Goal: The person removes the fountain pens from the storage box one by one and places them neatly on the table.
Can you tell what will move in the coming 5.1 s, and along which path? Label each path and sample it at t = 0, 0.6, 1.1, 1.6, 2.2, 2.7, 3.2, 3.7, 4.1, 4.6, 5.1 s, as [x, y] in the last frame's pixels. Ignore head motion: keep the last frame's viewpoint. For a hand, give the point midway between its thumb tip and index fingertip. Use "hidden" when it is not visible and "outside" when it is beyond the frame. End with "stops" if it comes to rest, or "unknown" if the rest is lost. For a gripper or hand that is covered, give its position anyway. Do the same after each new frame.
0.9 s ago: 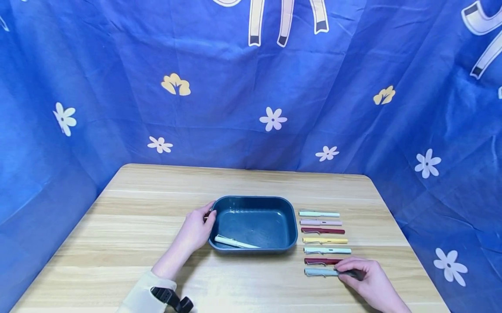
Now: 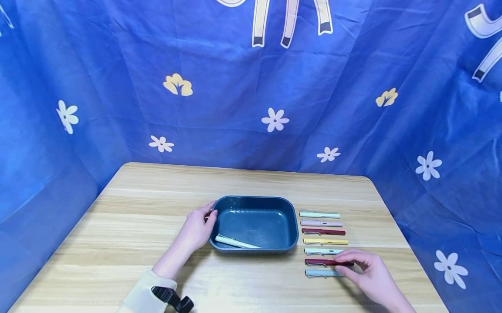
right hand: [323, 267] [299, 252] [280, 238] [264, 229] [250, 226] [238, 230] [231, 235] [225, 240] [226, 242] [228, 240] [231, 239]

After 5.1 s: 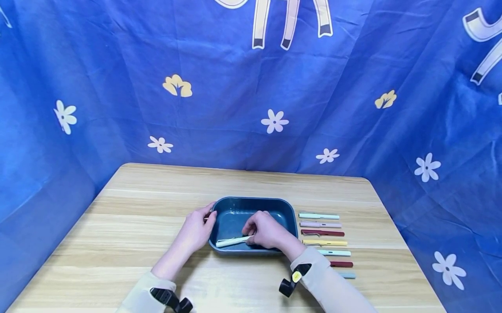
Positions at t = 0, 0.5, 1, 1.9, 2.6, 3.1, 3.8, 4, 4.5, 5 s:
pale green-white fountain pen: [238, 240] [238, 238] [242, 233] [252, 227] [265, 223] [277, 226] [300, 239] [307, 244] [320, 260] [330, 272]
right hand: [231, 240] [230, 237] [230, 234] [241, 228] [257, 225] [270, 229] [296, 244] [303, 249] [317, 266] [326, 277]

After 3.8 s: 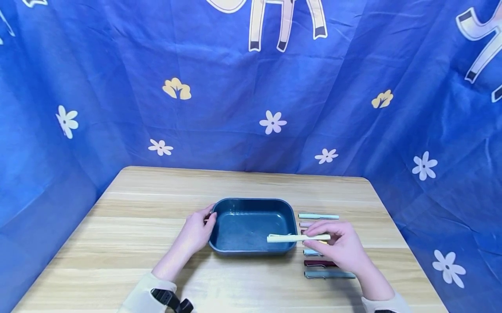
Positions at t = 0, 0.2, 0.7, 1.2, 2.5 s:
pale green-white fountain pen: [298, 237] [305, 242] [319, 258] [329, 271] [334, 288]
right hand: [295, 243] [302, 248] [316, 264] [325, 276] [329, 291]

